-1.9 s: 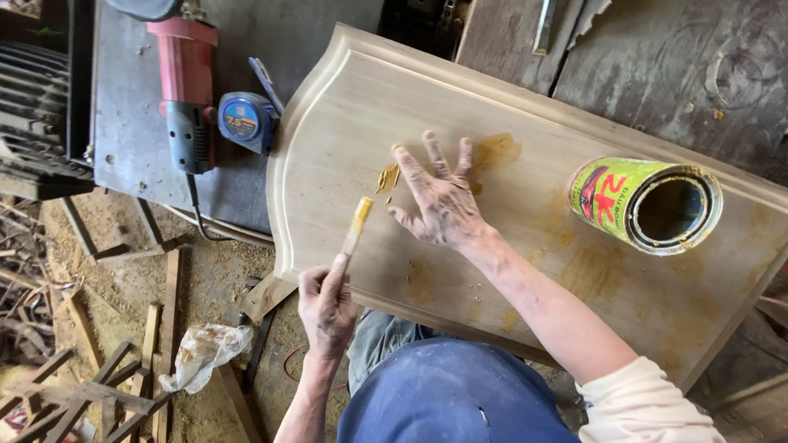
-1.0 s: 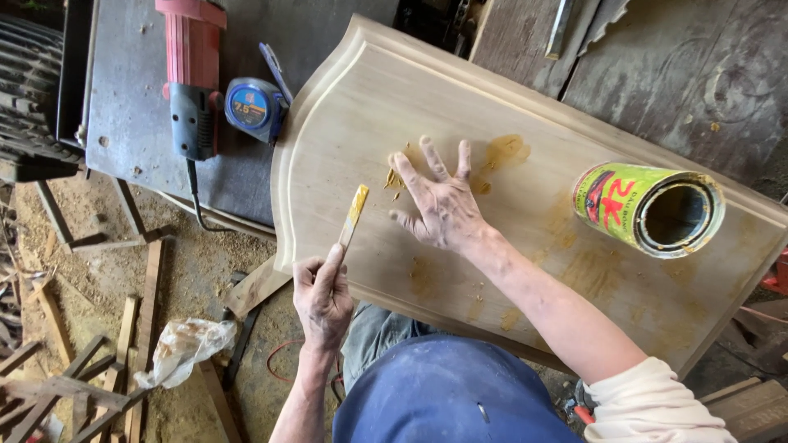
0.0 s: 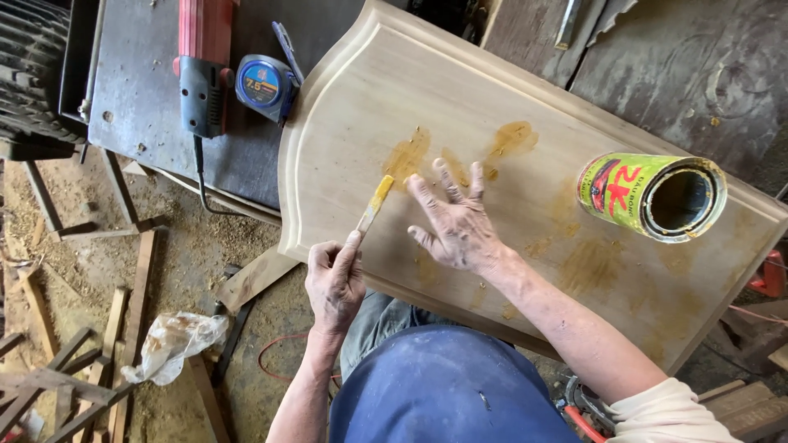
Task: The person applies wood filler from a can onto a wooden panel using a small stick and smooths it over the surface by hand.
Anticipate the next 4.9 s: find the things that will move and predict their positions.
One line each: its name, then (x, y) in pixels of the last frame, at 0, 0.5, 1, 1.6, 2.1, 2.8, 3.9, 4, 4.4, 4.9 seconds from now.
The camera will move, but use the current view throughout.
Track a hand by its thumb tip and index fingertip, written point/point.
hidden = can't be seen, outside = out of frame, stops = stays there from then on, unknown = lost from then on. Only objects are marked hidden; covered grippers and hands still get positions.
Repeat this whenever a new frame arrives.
small flat wooden stick with yellow filler on its tip: (369, 213) (349, 213) (345, 221) (349, 218) (339, 233) (339, 248) (370, 261) (366, 266) (370, 249) (411, 227)
left hand: (356, 250)/(359, 233) (339, 255)/(338, 238) (335, 263)/(333, 247) (336, 261)/(335, 247) (328, 273)/(325, 260) (328, 288)/(327, 275) (344, 302)/(357, 284) (343, 308)/(356, 287) (347, 291)/(361, 270) (382, 267)/(401, 245)
right hand: (409, 228)/(411, 176) (379, 252)/(393, 186) (405, 227)/(416, 170) (402, 244)/(401, 195) (376, 287)/(377, 231) (381, 291)/(377, 233) (508, 258)/(540, 222) (510, 257)/(541, 223) (512, 252)/(539, 219) (512, 250)/(537, 218)

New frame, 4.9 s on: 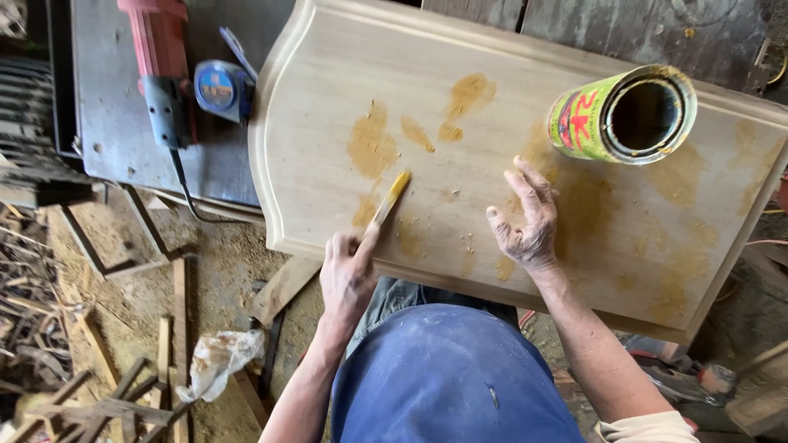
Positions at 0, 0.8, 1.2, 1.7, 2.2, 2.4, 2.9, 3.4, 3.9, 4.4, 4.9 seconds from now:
small flat wooden stick with yellow filler on its tip: (385, 206) (393, 218) (404, 190) (421, 168) (437, 132) (451, 95) (420, 197) (429, 185) (420, 189) (439, 178) (305, 199)
left hand: (365, 249)/(377, 224) (365, 262)/(382, 235) (378, 232)/(399, 205) (395, 214)/(418, 184) (408, 181)/(430, 153) (413, 160)/(439, 123) (393, 244)/(411, 223) (401, 229)/(414, 208) (394, 233)/(405, 215) (410, 219)/(416, 198) (302, 244)/(300, 220)

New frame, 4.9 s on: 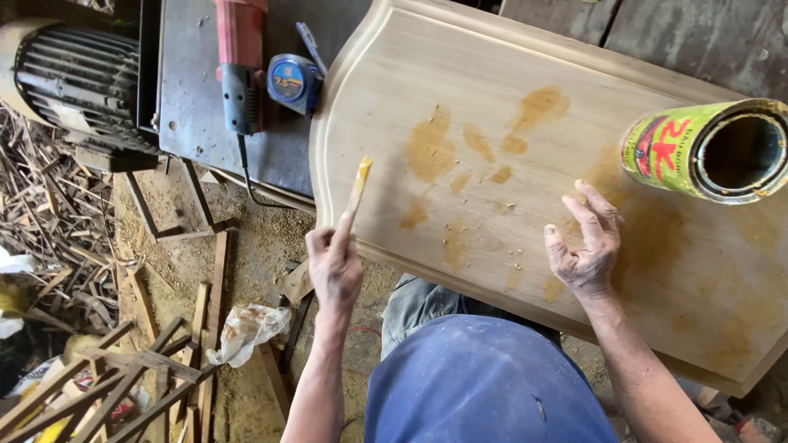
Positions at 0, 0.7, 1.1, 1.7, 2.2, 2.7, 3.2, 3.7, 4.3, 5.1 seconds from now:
small flat wooden stick with yellow filler on its tip: (356, 193) (367, 203) (357, 188) (362, 205) (358, 164) (355, 186) (355, 175) (352, 178) (357, 149) (361, 143)
left hand: (347, 236)/(349, 214) (353, 250)/(360, 228) (347, 237)/(345, 213) (353, 254)/(351, 228) (348, 216)/(341, 190) (335, 243)/(342, 206) (343, 228)/(347, 193) (346, 221)/(351, 194) (343, 196)/(352, 167) (346, 191)/(355, 164)
right hand: (547, 226)/(563, 199) (542, 173)/(555, 151) (543, 173)/(555, 150) (549, 172)/(559, 149) (550, 171)/(562, 148) (549, 170)/(561, 148) (549, 170)/(561, 149) (543, 173)/(557, 151) stops

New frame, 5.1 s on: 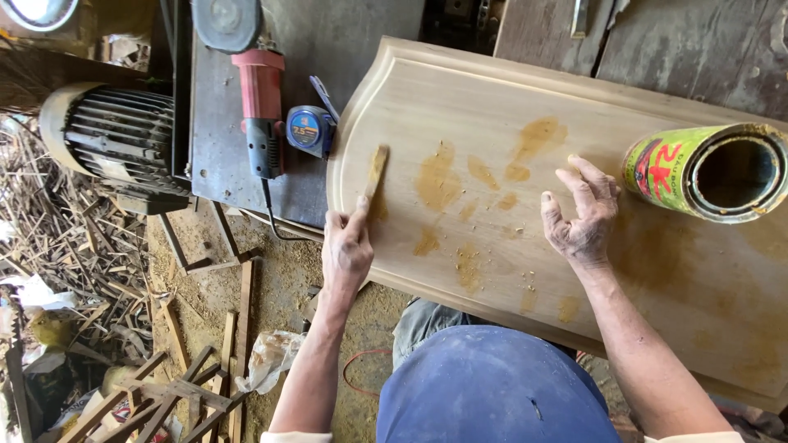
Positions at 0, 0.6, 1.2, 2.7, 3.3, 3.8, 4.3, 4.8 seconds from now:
small flat wooden stick with yellow filler on its tip: (373, 178) (369, 201) (375, 209) (384, 214) (379, 244) (367, 239) (375, 193) (385, 197)
left hand: (362, 224)/(368, 199) (357, 243)/(363, 216) (367, 249)/(374, 230) (378, 256)/(377, 236) (361, 281)/(361, 258) (354, 283)/(360, 251) (364, 252)/(365, 219) (373, 252)/(375, 223)

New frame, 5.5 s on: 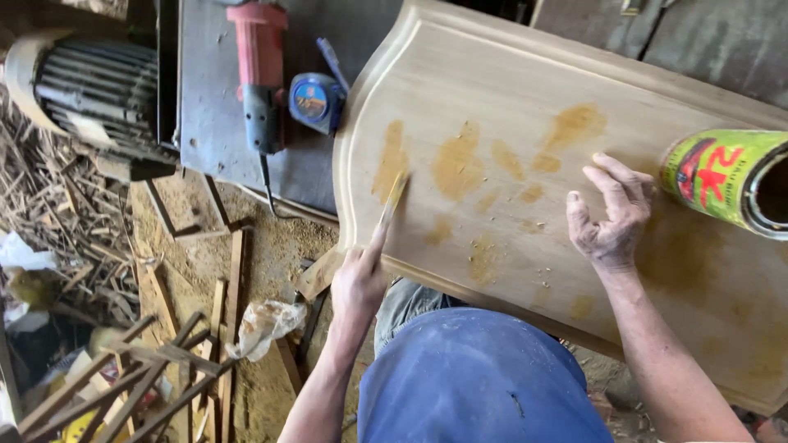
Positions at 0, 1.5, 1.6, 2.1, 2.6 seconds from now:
small flat wooden stick with yellow filler on its tip: (389, 206) (373, 271) (375, 269) (375, 262) (398, 268)
left hand: (373, 262)/(381, 227) (362, 318)/(363, 292) (366, 321)/(364, 295) (367, 311)/(366, 287) (384, 310)/(381, 291)

